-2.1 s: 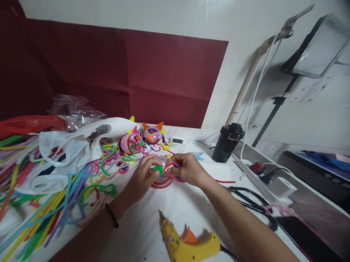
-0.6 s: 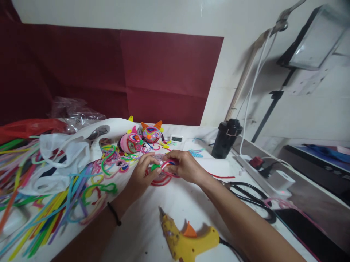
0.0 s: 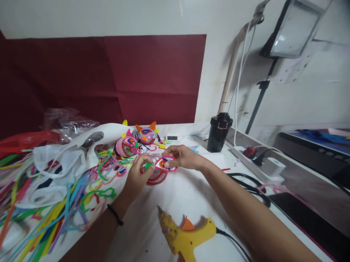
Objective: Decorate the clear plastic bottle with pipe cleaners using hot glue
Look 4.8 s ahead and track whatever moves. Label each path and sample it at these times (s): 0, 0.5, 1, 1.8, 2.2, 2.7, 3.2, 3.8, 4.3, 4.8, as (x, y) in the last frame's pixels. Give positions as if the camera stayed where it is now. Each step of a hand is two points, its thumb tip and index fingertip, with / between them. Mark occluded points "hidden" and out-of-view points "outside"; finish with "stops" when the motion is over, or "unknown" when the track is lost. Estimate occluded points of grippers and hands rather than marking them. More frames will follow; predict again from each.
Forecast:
pink pipe cleaner eye: (165, 164) (164, 163) (164, 162) (162, 162) (159, 162) (158, 161) (157, 163) (144, 156) (143, 159) (144, 160)
left hand: (152, 165)/(150, 164) (152, 164)/(149, 162) (153, 164)/(158, 159) (151, 163)/(157, 159) (149, 162)/(154, 159) (154, 165)/(153, 159) (155, 165)/(152, 160) (145, 160)/(139, 154) (143, 161)/(137, 155) (143, 163)/(137, 155)
right hand: (163, 167)/(164, 159) (164, 166)/(168, 159) (165, 167)/(167, 159) (170, 168)/(167, 159) (167, 169)/(168, 162) (165, 168)/(167, 162) (165, 169)/(167, 162) (161, 153)/(167, 156) (147, 159)/(159, 156) (148, 159)/(162, 157)

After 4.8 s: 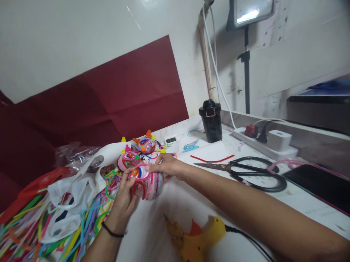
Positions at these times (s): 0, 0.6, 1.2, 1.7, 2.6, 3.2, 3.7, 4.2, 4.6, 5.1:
clear plastic bottle with green cap: (149, 182) (145, 184) (144, 187) (144, 186) (137, 185) (130, 183) stops
pink pipe cleaner eye: (139, 172) (146, 174) (154, 175) (156, 171) (156, 176) (154, 179) (154, 177) (158, 177) (148, 174) (148, 178)
large black scissors: (242, 170) (242, 170) (242, 170) (242, 170) (242, 170) (242, 170) (242, 170) (231, 171) (224, 173) (175, 185)
left hand: (137, 175)/(134, 169) (145, 179)/(139, 167) (147, 182)/(142, 171) (145, 183)/(142, 173) (138, 176)/(142, 169) (152, 182)/(151, 186) (156, 183)/(152, 182) (159, 184)/(154, 181) (152, 182)/(148, 181) (157, 183)/(154, 176)
right hand: (140, 171)/(156, 164) (149, 179)/(154, 166) (153, 182)/(159, 170) (155, 175)/(160, 165) (154, 176)/(159, 170) (178, 191)/(178, 186) (259, 176)/(248, 177) (252, 175)/(236, 163) (233, 178)/(229, 156) (169, 199)/(178, 171)

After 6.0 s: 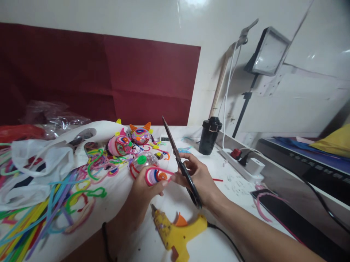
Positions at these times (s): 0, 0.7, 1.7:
pink pipe cleaner eye: (159, 176) (155, 189) (142, 175)
large black scissors: (185, 172) (175, 174) (163, 187)
left hand: (167, 178)/(160, 170) (163, 178)/(163, 181) (144, 160)/(143, 162)
right hand: (168, 180)/(176, 157) (169, 190)/(168, 165) (179, 205)/(175, 188)

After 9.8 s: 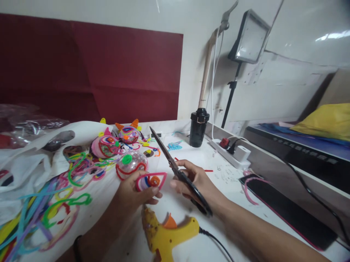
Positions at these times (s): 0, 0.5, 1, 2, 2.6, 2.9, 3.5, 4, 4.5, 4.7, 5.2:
pink pipe cleaner eye: (150, 182) (129, 166) (128, 167) (129, 169) (128, 169) (128, 169) (128, 170) (128, 170) stops
large black scissors: (180, 175) (179, 179) (179, 186) (178, 187) (178, 188) (177, 189) (177, 189) (177, 190) (178, 190) (179, 186) (186, 177)
left hand: (162, 186)/(154, 179) (138, 169)/(132, 161) (137, 169)/(132, 162) (136, 173)/(131, 164) (135, 173)/(130, 163) (135, 174)/(129, 163) (135, 175)/(129, 163) (134, 176)/(130, 163) (133, 177)/(130, 164) (134, 177)/(130, 165) (137, 178)/(134, 166)
right hand: (166, 189)/(172, 170) (178, 184)/(170, 180) (178, 190)/(171, 190) (177, 189)/(169, 193) (176, 189)/(170, 196) (180, 188)/(169, 197) (179, 187)/(169, 199) (176, 191)/(170, 199) (175, 192)/(173, 198) (176, 193)/(173, 193) (186, 181)/(183, 170)

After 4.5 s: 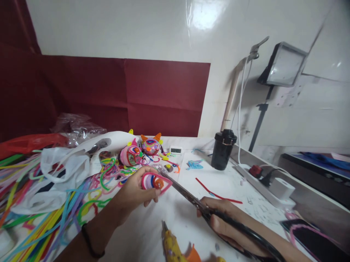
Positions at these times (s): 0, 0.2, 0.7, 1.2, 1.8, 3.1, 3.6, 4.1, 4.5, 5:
pink pipe cleaner eye: (156, 183) (156, 183) (159, 183) (162, 185) (168, 194) (173, 200) (171, 199) (172, 199) (172, 201) (174, 198)
large black scissors: (214, 215) (214, 212) (213, 202) (213, 207) (225, 213) stops
left hand: (162, 191)/(158, 176) (162, 190)/(157, 177) (165, 192)/(161, 178) (168, 186)/(164, 182) (173, 195)/(171, 186) (179, 207)/(174, 193) (179, 204)/(173, 192) (179, 203)/(174, 195) (177, 201)/(174, 194) (179, 199)/(172, 184)
right hand: (209, 218)/(201, 224) (209, 218)/(200, 218) (211, 206)/(206, 193) (212, 204)/(206, 194) (170, 197)/(173, 191) (180, 205)/(179, 192) (177, 208)/(177, 208) (178, 205)/(180, 211) (183, 203)/(184, 209) (223, 200)/(216, 202)

